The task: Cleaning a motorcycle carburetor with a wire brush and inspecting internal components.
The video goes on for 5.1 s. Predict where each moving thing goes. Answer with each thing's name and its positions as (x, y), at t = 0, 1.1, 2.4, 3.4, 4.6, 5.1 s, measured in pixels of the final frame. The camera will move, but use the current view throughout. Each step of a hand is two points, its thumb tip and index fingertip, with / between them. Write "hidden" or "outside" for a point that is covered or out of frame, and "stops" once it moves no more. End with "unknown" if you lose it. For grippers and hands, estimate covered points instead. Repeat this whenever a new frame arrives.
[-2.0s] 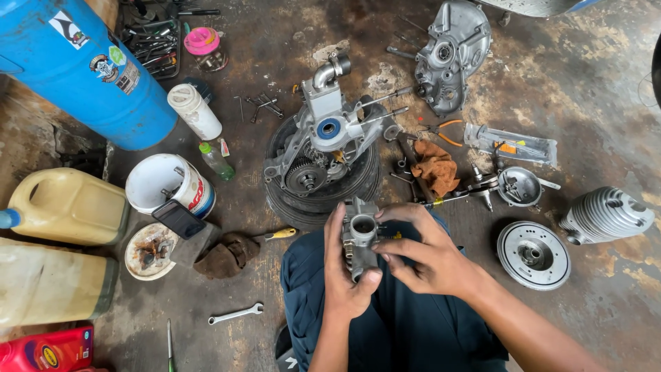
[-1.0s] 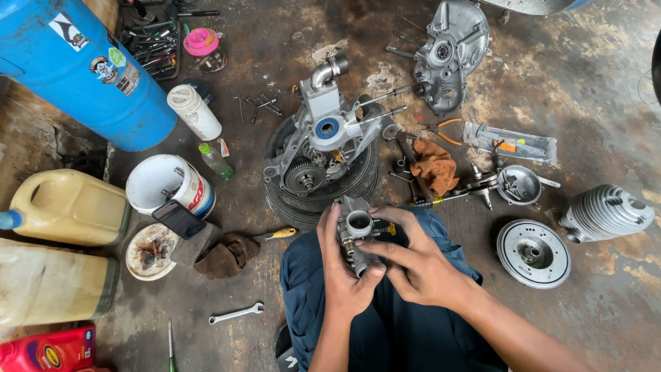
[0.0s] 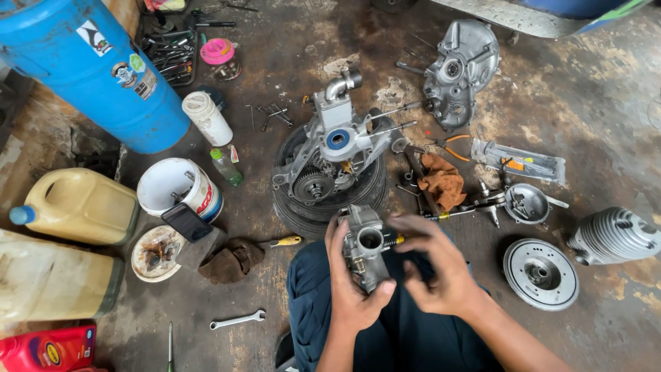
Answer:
silver carburetor with yellow knob: (365, 248) (360, 251) (356, 253) (348, 248) (355, 246) (354, 250)
left hand: (395, 283)/(342, 222) (383, 282)/(337, 217) (367, 290)/(330, 220) (335, 284)/(329, 231) (376, 275)/(349, 230) (379, 281)/(332, 227)
right hand: (401, 267)/(396, 249) (383, 249)/(375, 234) (412, 243)/(399, 223) (374, 259)/(378, 239) (387, 233)/(399, 234) (389, 238)/(401, 239)

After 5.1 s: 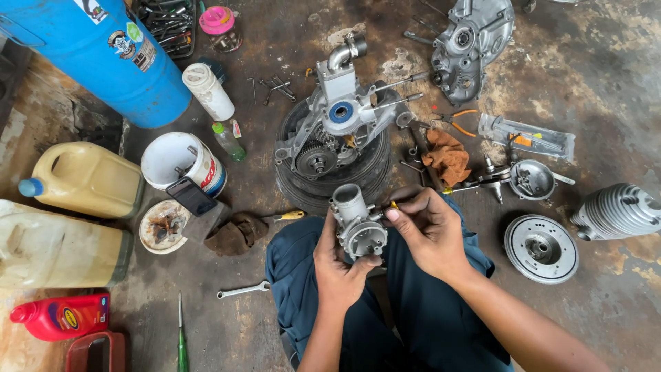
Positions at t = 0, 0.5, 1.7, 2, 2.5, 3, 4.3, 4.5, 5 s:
silver carburetor with yellow knob: (358, 224) (360, 229) (316, 256) (242, 273) (343, 223) (337, 226) (369, 205) (364, 217) (349, 227)
orange-handled pliers: (456, 120) (456, 120) (456, 120) (456, 120) (456, 120) (455, 119) (577, 149) (531, 198) (460, 282)
left hand: (382, 255)/(337, 202) (392, 260)/(342, 203) (277, 252)/(315, 219) (247, 301)/(270, 286) (316, 215)/(329, 199) (315, 204)/(324, 196) (336, 201)/(348, 174) (329, 218)/(333, 189) (329, 235)/(324, 195)
right hand: (394, 213)/(405, 214) (396, 219)/(408, 219) (465, 214)/(461, 210) (449, 209)/(454, 195) (434, 187)/(432, 172) (465, 134)/(464, 120) outside/(577, 132) (552, 223)/(514, 195) (427, 290)/(428, 275)

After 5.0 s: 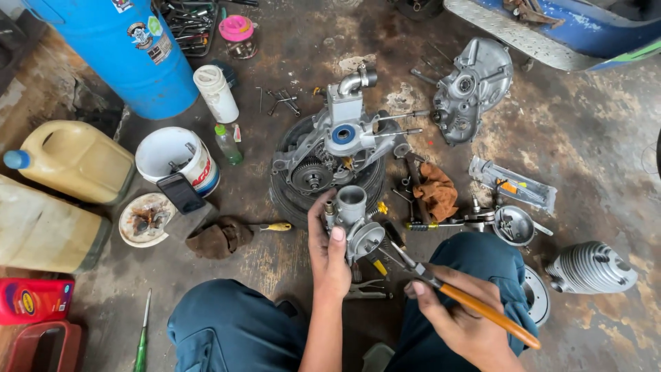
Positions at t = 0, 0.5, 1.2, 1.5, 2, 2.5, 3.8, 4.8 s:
orange-handled pliers: (444, 286) (430, 285) (422, 283) (422, 283) (421, 278) (419, 282) (447, 268) (450, 271)
left hand: (336, 226)/(333, 194) (346, 232)/(335, 196) (351, 232)/(334, 197) (358, 233)/(334, 196) (348, 226)/(330, 195) (348, 230)/(327, 195) (315, 220)/(331, 197) (358, 237)/(329, 198)
right hand: (416, 286)/(418, 273) (406, 286)/(414, 271) (400, 286)/(403, 274) (401, 281)/(400, 272) (400, 281)/(399, 265) (402, 280)/(398, 274) (442, 263)/(444, 237) (438, 262)/(432, 245)

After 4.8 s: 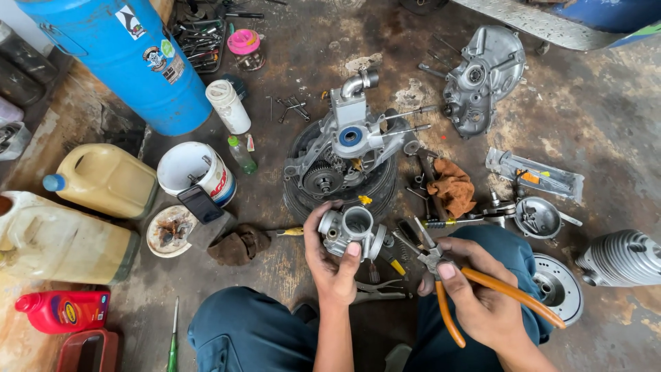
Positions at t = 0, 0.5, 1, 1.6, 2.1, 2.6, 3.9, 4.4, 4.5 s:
orange-handled pliers: (454, 275) (434, 280) (410, 276) (424, 284) (410, 278) (411, 277) (407, 286) (404, 280) (407, 277)
left hand: (356, 243)/(327, 204) (358, 236)/(331, 219) (364, 236)/(334, 223) (356, 235)/(326, 223) (361, 237)/(329, 225) (360, 237)/(328, 225) (338, 246)/(333, 232) (358, 251)/(339, 238) (356, 250)/(337, 238)
right hand: (443, 266)/(436, 248) (426, 266)/(424, 252) (399, 266)/(398, 252) (412, 267)/(407, 257) (400, 264)/(398, 251) (404, 262)/(400, 253) (396, 271)/(394, 257) (397, 267)/(397, 252) (398, 264)/(398, 249)

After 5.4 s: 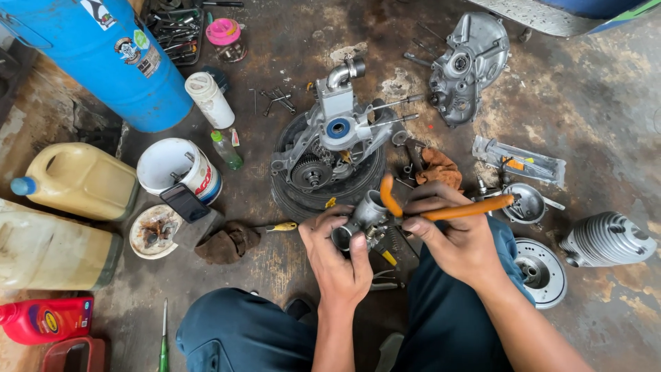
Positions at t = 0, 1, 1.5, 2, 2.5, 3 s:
orange-handled pliers: (411, 212) (420, 227) (416, 227) (416, 230) (425, 226) (424, 236)

